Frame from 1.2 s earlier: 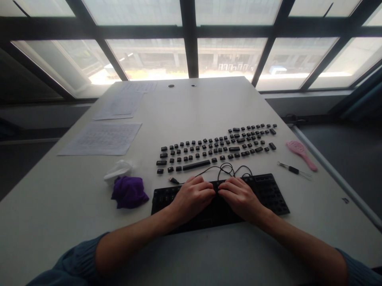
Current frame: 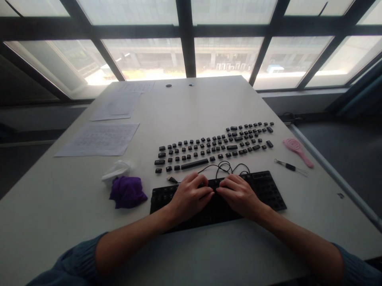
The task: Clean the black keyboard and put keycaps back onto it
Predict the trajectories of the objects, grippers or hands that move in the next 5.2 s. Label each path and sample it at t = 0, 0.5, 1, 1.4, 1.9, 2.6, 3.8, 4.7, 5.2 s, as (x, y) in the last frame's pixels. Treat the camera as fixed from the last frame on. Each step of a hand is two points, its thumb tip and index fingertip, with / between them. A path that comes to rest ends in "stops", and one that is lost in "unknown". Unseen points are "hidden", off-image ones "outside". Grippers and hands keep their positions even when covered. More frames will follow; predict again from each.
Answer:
small black keycap: (227, 129) (227, 129) (227, 129) (227, 129) (227, 129) (227, 126) (224, 187) stops
wide black keycap: (234, 128) (234, 128) (234, 128) (234, 128) (234, 128) (234, 124) (239, 178) stops
left hand: (212, 191)/(212, 193) (209, 186)/(207, 186) (204, 181)/(206, 178) (175, 156)/(180, 154) (222, 132)/(223, 129) (228, 130)/(229, 129) (224, 191)/(224, 191) stops
right hand: (221, 191)/(218, 194) (227, 185)/(223, 185) (229, 182)/(224, 183) (239, 174)/(234, 174) (244, 126)/(242, 124) (233, 128)/(231, 128) (240, 180)/(236, 184) stops

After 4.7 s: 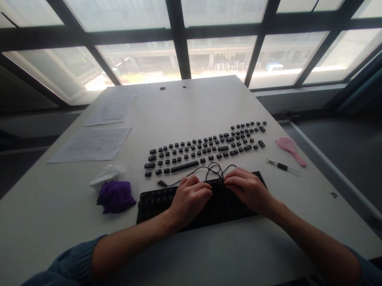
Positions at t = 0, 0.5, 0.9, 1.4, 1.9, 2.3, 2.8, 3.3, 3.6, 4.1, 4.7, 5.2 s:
left hand: (212, 192)/(211, 196) (212, 192)/(212, 194) (206, 192)/(209, 190) (196, 190)/(199, 189) (196, 190)/(200, 189) (191, 184)/(196, 182) (192, 178)/(199, 176) (205, 187)/(212, 187) stops
right hand: (228, 184)/(224, 188) (228, 184)/(225, 187) (225, 190)/(220, 195) (223, 192)/(217, 195) (223, 191)/(218, 195) (234, 178)/(230, 179) (234, 178)/(229, 177) (207, 194)/(206, 197) (207, 195)/(206, 198) (209, 196)/(211, 202) stops

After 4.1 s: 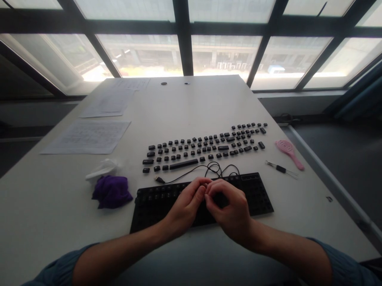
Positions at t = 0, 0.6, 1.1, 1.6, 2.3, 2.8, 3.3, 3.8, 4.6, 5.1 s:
left hand: (207, 187)/(213, 186) (208, 186)/(215, 187) (206, 187)/(214, 184) (206, 188)/(213, 185) (212, 194)/(219, 194) (222, 209)/(229, 209) (230, 208)/(236, 200) (225, 203)/(236, 205) (218, 135)/(219, 135) (234, 128)/(235, 126)
right hand: (209, 195)/(210, 202) (209, 197)/(211, 202) (209, 198)/(211, 202) (210, 198)/(209, 202) (215, 205)/(219, 216) (226, 221)/(232, 236) (243, 212)/(254, 224) (235, 213)/(246, 210) (275, 123)/(270, 122) (239, 126)/(238, 126)

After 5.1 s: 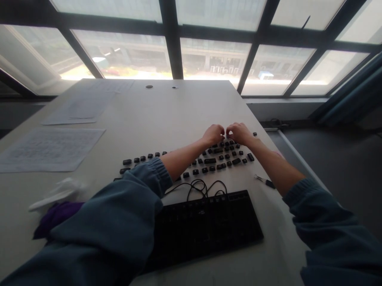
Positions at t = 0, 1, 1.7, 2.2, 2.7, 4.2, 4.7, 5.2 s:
small black keycap: (223, 133) (214, 214) (215, 211) (215, 211) (215, 212) (215, 211) (215, 210) hidden
small black keycap: (228, 133) (220, 212) (218, 209) (219, 211) (218, 211) (219, 211) (219, 210) hidden
left hand: (223, 138)/(225, 136) (214, 219)/(213, 219) (216, 213)/(215, 217) (217, 214)/(215, 215) (216, 213)/(213, 216) (217, 213)/(215, 214) (216, 213)/(214, 215) (207, 200)/(209, 193)
right hand: (229, 136)/(227, 136) (225, 214)/(222, 220) (222, 216)/(221, 220) (223, 216)/(220, 220) (224, 217)/(220, 221) (223, 214)/(222, 218) (223, 213)/(223, 218) (246, 165)/(242, 162)

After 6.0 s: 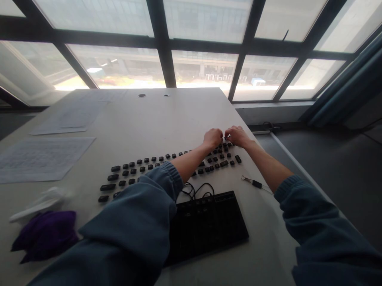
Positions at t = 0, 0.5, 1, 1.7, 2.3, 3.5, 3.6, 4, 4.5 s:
small black keycap: (221, 137) (204, 185) (213, 212) (212, 211) (212, 212) (213, 212) (213, 212) hidden hidden
small black keycap: (226, 137) (223, 178) (222, 223) (219, 216) (220, 219) (222, 221) (223, 225) hidden hidden
left hand: (222, 140)/(222, 139) (205, 187)/(206, 187) (213, 215)/(212, 214) (213, 212)/(212, 213) (212, 212)/(212, 214) (212, 211)/(211, 214) (212, 212)/(211, 214) (205, 182)/(206, 177) (230, 138)/(230, 136)
right hand: (227, 138)/(226, 139) (223, 171)/(223, 172) (222, 207)/(222, 211) (220, 209)/(221, 212) (221, 209)/(221, 212) (223, 210)/(223, 215) (223, 209)/(223, 214) (250, 169)/(248, 169) (241, 137)/(239, 135)

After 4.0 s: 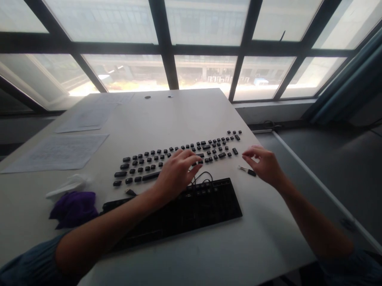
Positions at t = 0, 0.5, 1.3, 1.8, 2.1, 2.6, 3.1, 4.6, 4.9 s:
small black keycap: (229, 132) (229, 132) (230, 150) (223, 188) (222, 188) (223, 187) (222, 189) hidden hidden
small black keycap: (234, 132) (234, 132) (236, 133) (226, 186) (226, 187) (226, 186) (226, 187) hidden hidden
left hand: (201, 165)/(203, 162) (227, 132)/(227, 130) (229, 150)/(229, 149) (221, 190)/(223, 190) (220, 193)/(222, 192) (220, 191)/(223, 191) (222, 192)/(223, 192) (102, 186)/(110, 181) (88, 192)/(99, 187)
right hand: (243, 156)/(242, 156) (238, 131)/(236, 130) (237, 134)/(236, 134) (229, 187)/(228, 190) (228, 188)/(228, 191) (228, 188)/(227, 192) (227, 189)/(227, 193) (232, 188)/(232, 187) (231, 191)/(231, 189)

